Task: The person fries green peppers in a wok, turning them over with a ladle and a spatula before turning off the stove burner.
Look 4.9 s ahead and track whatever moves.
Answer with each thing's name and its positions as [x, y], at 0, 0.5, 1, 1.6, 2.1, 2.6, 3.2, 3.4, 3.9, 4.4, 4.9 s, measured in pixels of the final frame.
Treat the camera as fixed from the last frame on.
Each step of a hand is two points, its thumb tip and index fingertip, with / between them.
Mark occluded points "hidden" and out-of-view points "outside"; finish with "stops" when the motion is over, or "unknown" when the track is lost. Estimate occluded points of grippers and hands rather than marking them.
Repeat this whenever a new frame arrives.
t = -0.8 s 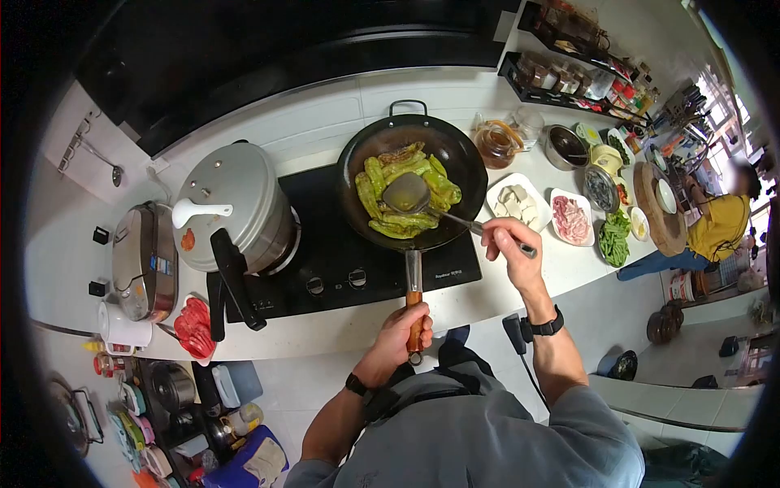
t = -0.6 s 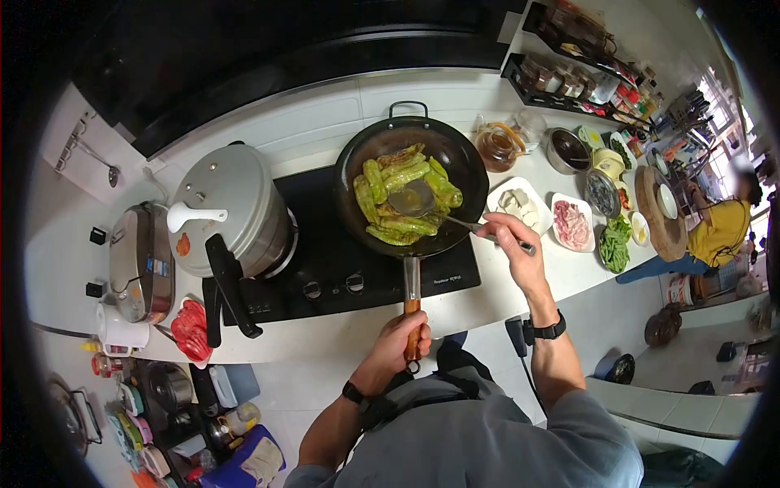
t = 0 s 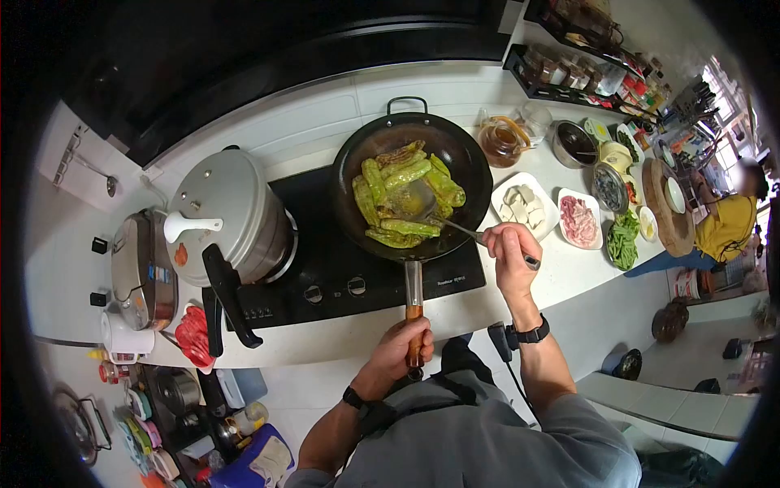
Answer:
metal ladle: [445, 222] [444, 223] [444, 226] [449, 233] [461, 230] [464, 236] [463, 228] [460, 228] [439, 213] [462, 228] [473, 225]
black wok with wooden handle: [411, 187] [410, 188] [409, 189] [408, 197] [412, 203] [412, 205] [409, 200] [408, 202] [403, 204] [406, 203] [413, 202]
right hand: [509, 229]/[494, 230] [512, 225]/[497, 228] [515, 224]/[498, 228] [519, 225]/[501, 227] [533, 229]/[514, 236] [529, 258]/[518, 256] [523, 228]/[511, 234] [522, 232]/[510, 234] [480, 232]/[476, 229] [525, 230]/[513, 234] [539, 236]/[525, 237]

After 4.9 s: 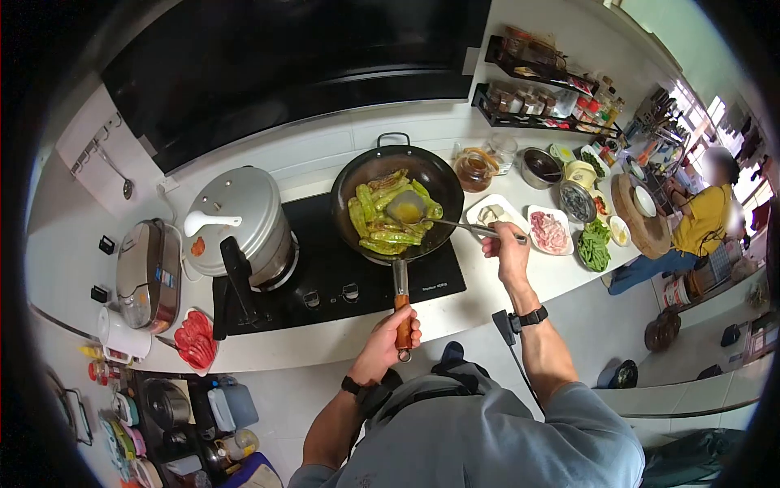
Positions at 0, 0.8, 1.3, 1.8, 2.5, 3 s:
metal ladle: [446, 222] [466, 201] [454, 208] [450, 214] [431, 217] [406, 247]
right hand: [499, 223]/[489, 227] [489, 228]/[490, 224] [472, 243]/[475, 237] [467, 249]/[468, 243] [442, 279]/[441, 267] [437, 309]/[428, 289]

